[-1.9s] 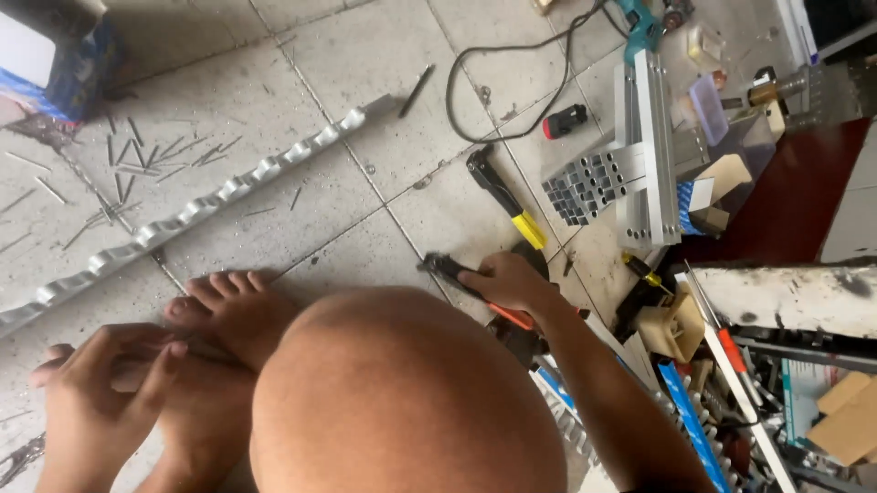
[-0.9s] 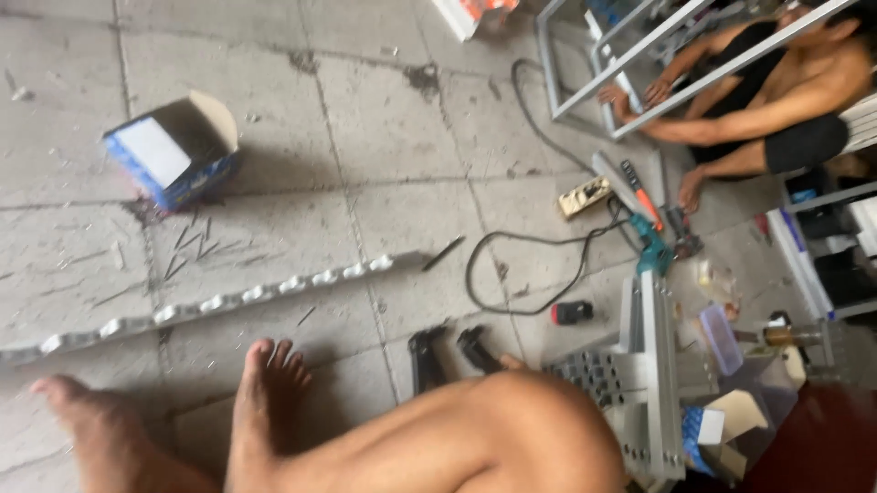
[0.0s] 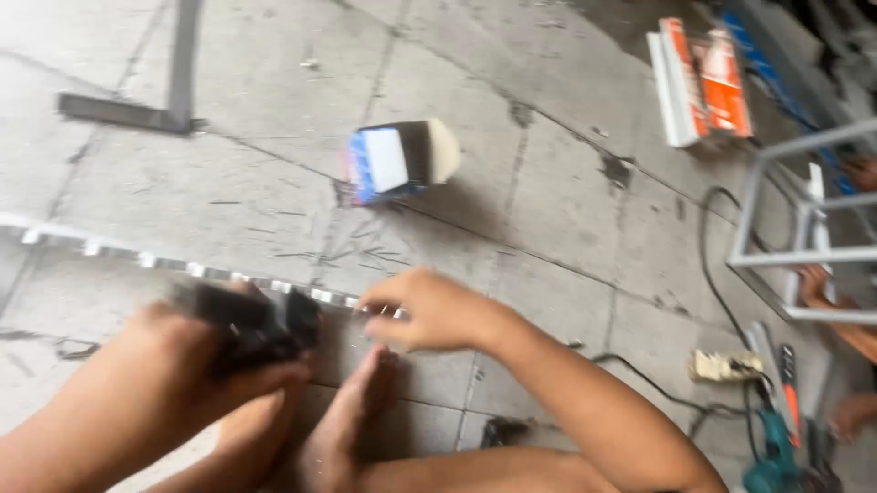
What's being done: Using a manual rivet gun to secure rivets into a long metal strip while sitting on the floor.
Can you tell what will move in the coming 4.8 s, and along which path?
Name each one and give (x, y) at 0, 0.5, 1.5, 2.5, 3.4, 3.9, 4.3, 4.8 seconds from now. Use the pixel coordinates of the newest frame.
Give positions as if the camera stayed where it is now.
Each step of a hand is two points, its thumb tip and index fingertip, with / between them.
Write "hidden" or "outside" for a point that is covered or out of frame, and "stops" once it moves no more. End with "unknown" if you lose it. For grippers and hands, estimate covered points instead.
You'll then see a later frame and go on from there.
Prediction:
yellow-handled rivet gun: (247, 326) (243, 335) (357, 298) (417, 333) (424, 309) (406, 321) (420, 321) (403, 313)
long wavy metal strip: (192, 268) (214, 276) (253, 257) (253, 257) (253, 257) (221, 246) (226, 246) (283, 235)
left hand: (278, 385)/(268, 352) (263, 374)/(280, 310) (361, 323)/(352, 301) (360, 348)/(361, 288) (401, 296)/(400, 287) (315, 324)/(327, 269) (332, 319)/(345, 279) (388, 259)/(421, 298)
right hand: (382, 327)/(366, 311) (380, 317)/(362, 297) (424, 180)/(419, 180) (447, 322)/(462, 281) (435, 374)/(412, 354) (424, 355)/(410, 359) (439, 351)/(425, 359) (414, 367)/(432, 369)

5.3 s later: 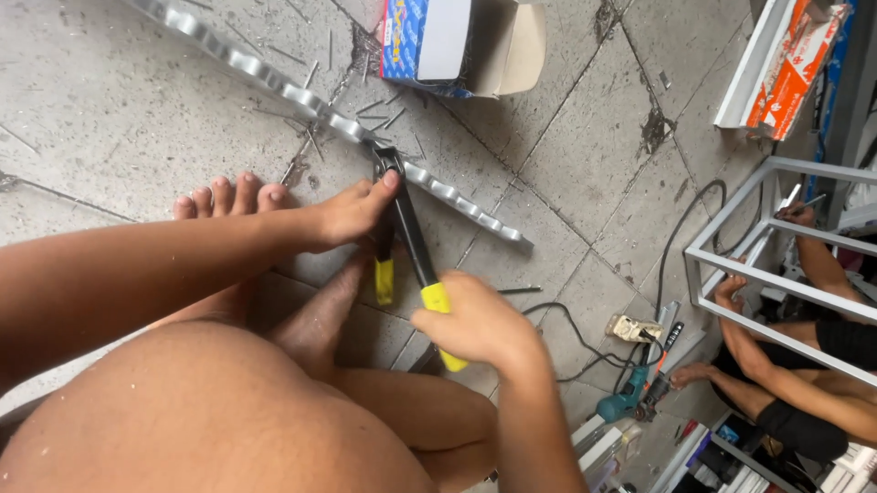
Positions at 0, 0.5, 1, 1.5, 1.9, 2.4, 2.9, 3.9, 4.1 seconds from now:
yellow-handled rivet gun: (403, 240) (399, 229) (405, 239) (408, 239) (417, 250) (413, 240) (415, 237) (430, 230) (429, 226)
long wavy metal strip: (295, 93) (295, 93) (295, 93) (295, 93) (295, 93) (295, 93) (295, 93) (312, 91) (313, 91)
left hand: (400, 170)/(400, 221) (401, 163)/(418, 226) (405, 164)/(419, 214) (408, 172)/(429, 233) (423, 176)/(425, 225) (416, 176)/(431, 229) (414, 170)/(432, 213) (299, 89)/(292, 56) (301, 92)/(291, 58)
right hand: (416, 318)/(432, 315) (377, 278)/(391, 285) (377, 301)/(400, 293) (378, 295)/(404, 293) (408, 322)/(420, 310) (386, 295)/(402, 294) (400, 301)/(409, 300) (413, 283)/(414, 282) (413, 275)/(416, 281)

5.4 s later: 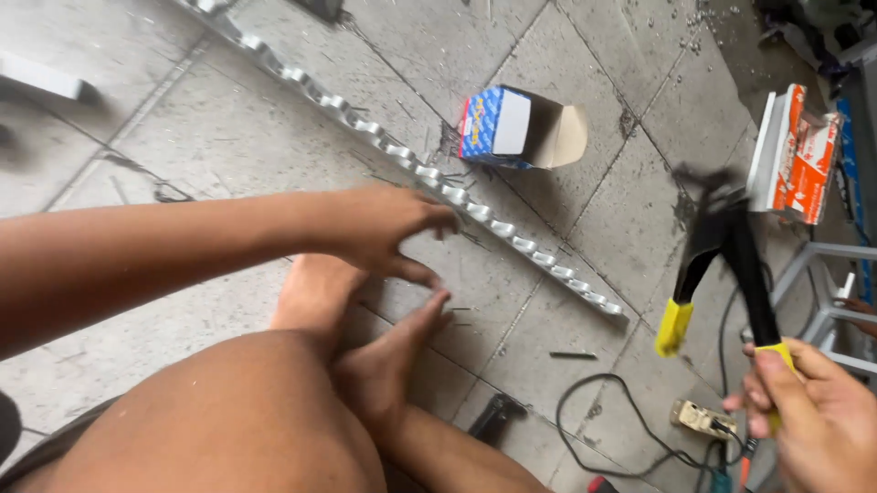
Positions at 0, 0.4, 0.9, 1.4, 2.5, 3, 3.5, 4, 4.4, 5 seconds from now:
yellow-handled rivet gun: (726, 267) (521, 289) (528, 281) (480, 294) (467, 292) (521, 287) (478, 311) (506, 273) stops
long wavy metal strip: (377, 137) (377, 137) (377, 137) (377, 137) (377, 137) (377, 137) (377, 137) (376, 119) (385, 126) (458, 158)
small silver rivet: hidden hidden hidden hidden (523, 253) (507, 206) hidden hidden hidden hidden
left hand: (433, 290)/(456, 227) (475, 314)/(481, 301) (501, 301)/(516, 273) (468, 308)/(462, 283) (455, 307)/(436, 278) (543, 257)/(527, 266) (442, 273)/(448, 219) (429, 274)/(444, 228) (427, 274)/(444, 234) (508, 214)/(526, 261)
right hand: (762, 359)/(743, 355) (520, 328)/(512, 296) (578, 160)/(565, 147) (517, 143)/(510, 142) (530, 265)/(530, 242) (505, 354)/(466, 315) (481, 340)/(457, 344) (516, 287)/(519, 321) (526, 286)/(523, 331) (509, 294)/(507, 344)

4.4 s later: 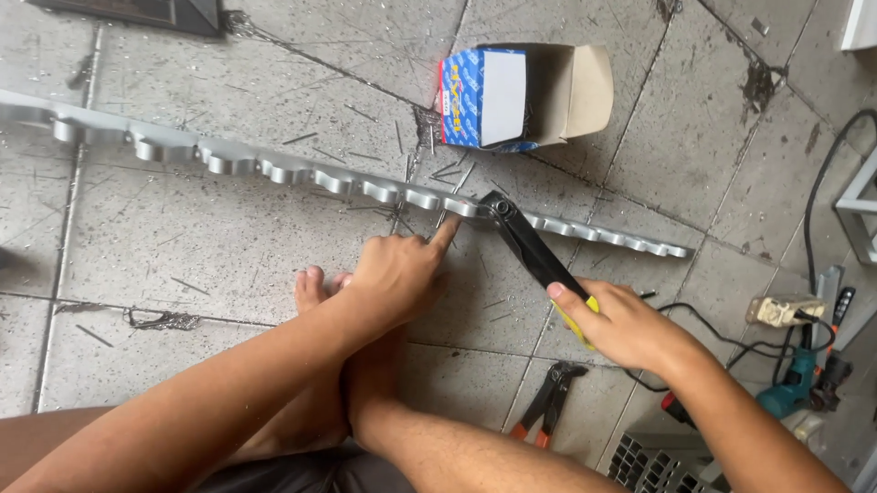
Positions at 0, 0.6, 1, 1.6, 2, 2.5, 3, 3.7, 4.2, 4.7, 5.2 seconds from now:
yellow-handled rivet gun: (537, 260) (534, 262) (531, 270) (520, 268) (538, 285) (517, 267) (533, 278) (532, 276) (535, 285) (543, 279) (581, 245)
long wavy metal strip: (308, 174) (423, 181) stops
left hand: (439, 280)/(446, 223) (516, 196)/(554, 229) (499, 211)/(533, 255) (489, 208)/(531, 251) (499, 213)/(533, 261) (480, 210)/(528, 250) (499, 214)/(532, 256) (519, 220)/(540, 264) (523, 223)/(543, 261) (533, 224)/(551, 257) (609, 270)/(573, 204)
right hand: (556, 286)/(563, 321) (539, 290)/(547, 336) (552, 341)/(566, 349) (512, 332)/(525, 334) (578, 365)/(580, 354) (511, 318)/(523, 321) (520, 335)/(527, 333) (519, 338)/(525, 331) (518, 355)/(526, 351) (513, 318)/(526, 329) (625, 358)/(608, 321)

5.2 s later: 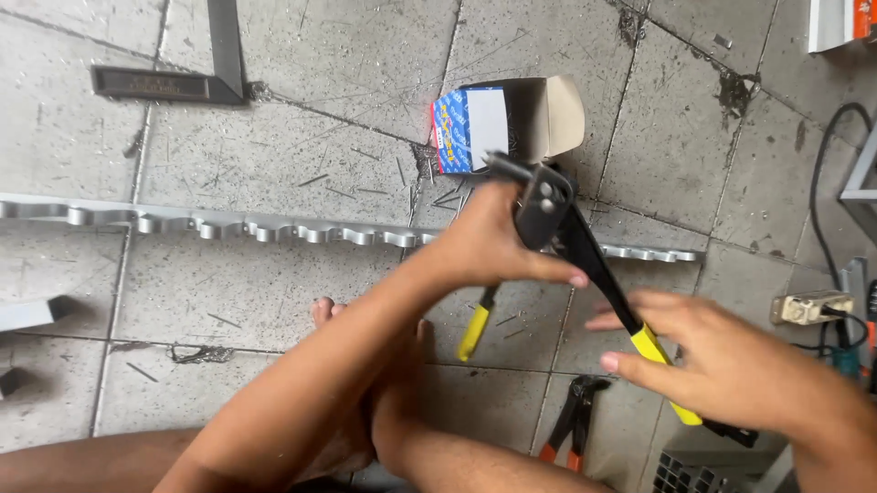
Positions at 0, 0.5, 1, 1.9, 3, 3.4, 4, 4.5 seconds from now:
yellow-handled rivet gun: (565, 260) (441, 298) (448, 303) (522, 359) (490, 327) (505, 322) (508, 306) (507, 304)
left hand: (586, 279)/(552, 226) (467, 339)/(434, 275) (465, 343)/(456, 278) (504, 360)/(502, 342) (495, 267)/(491, 290) (498, 260)/(501, 288) (500, 251)/(511, 278) (495, 244)/(515, 277)
right hand: (617, 359)/(601, 328) (489, 133)/(488, 132) (521, 123)/(505, 128) (552, 281)/(542, 264) (487, 371)/(478, 360) (499, 364)/(497, 360) (541, 376)/(527, 353) (497, 362)/(500, 347)

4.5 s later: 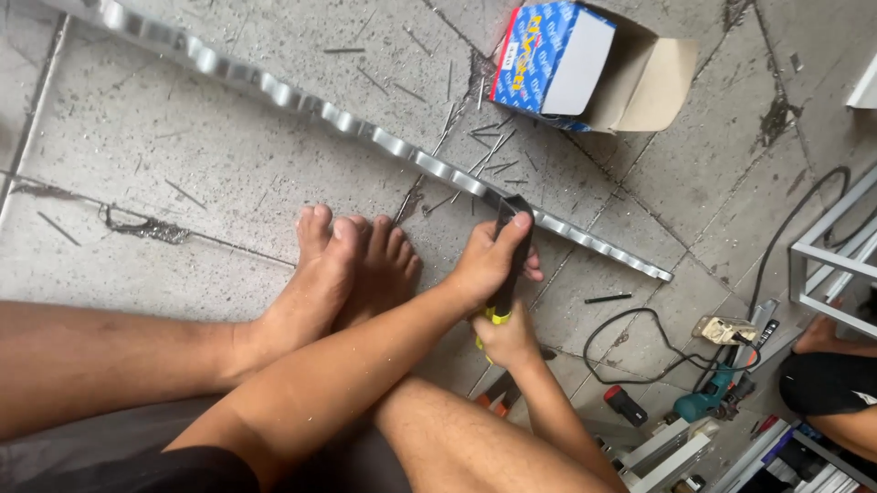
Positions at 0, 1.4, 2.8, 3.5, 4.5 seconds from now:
yellow-handled rivet gun: (507, 271) (522, 281) (553, 322) (523, 327) (539, 353)
blue cardboard rivet box: (584, 68) (584, 68) (584, 68) (610, 52) (573, 53)
left hand: (527, 211)/(530, 249) (536, 222)/(537, 250) (545, 369)/(544, 293) (512, 369)/(513, 317) (527, 400)/(508, 340)
right hand: (471, 321)/(477, 307) (495, 349)/(486, 321) (637, 146)/(628, 110) (525, 49)/(527, 21) (576, 51)/(579, 23)

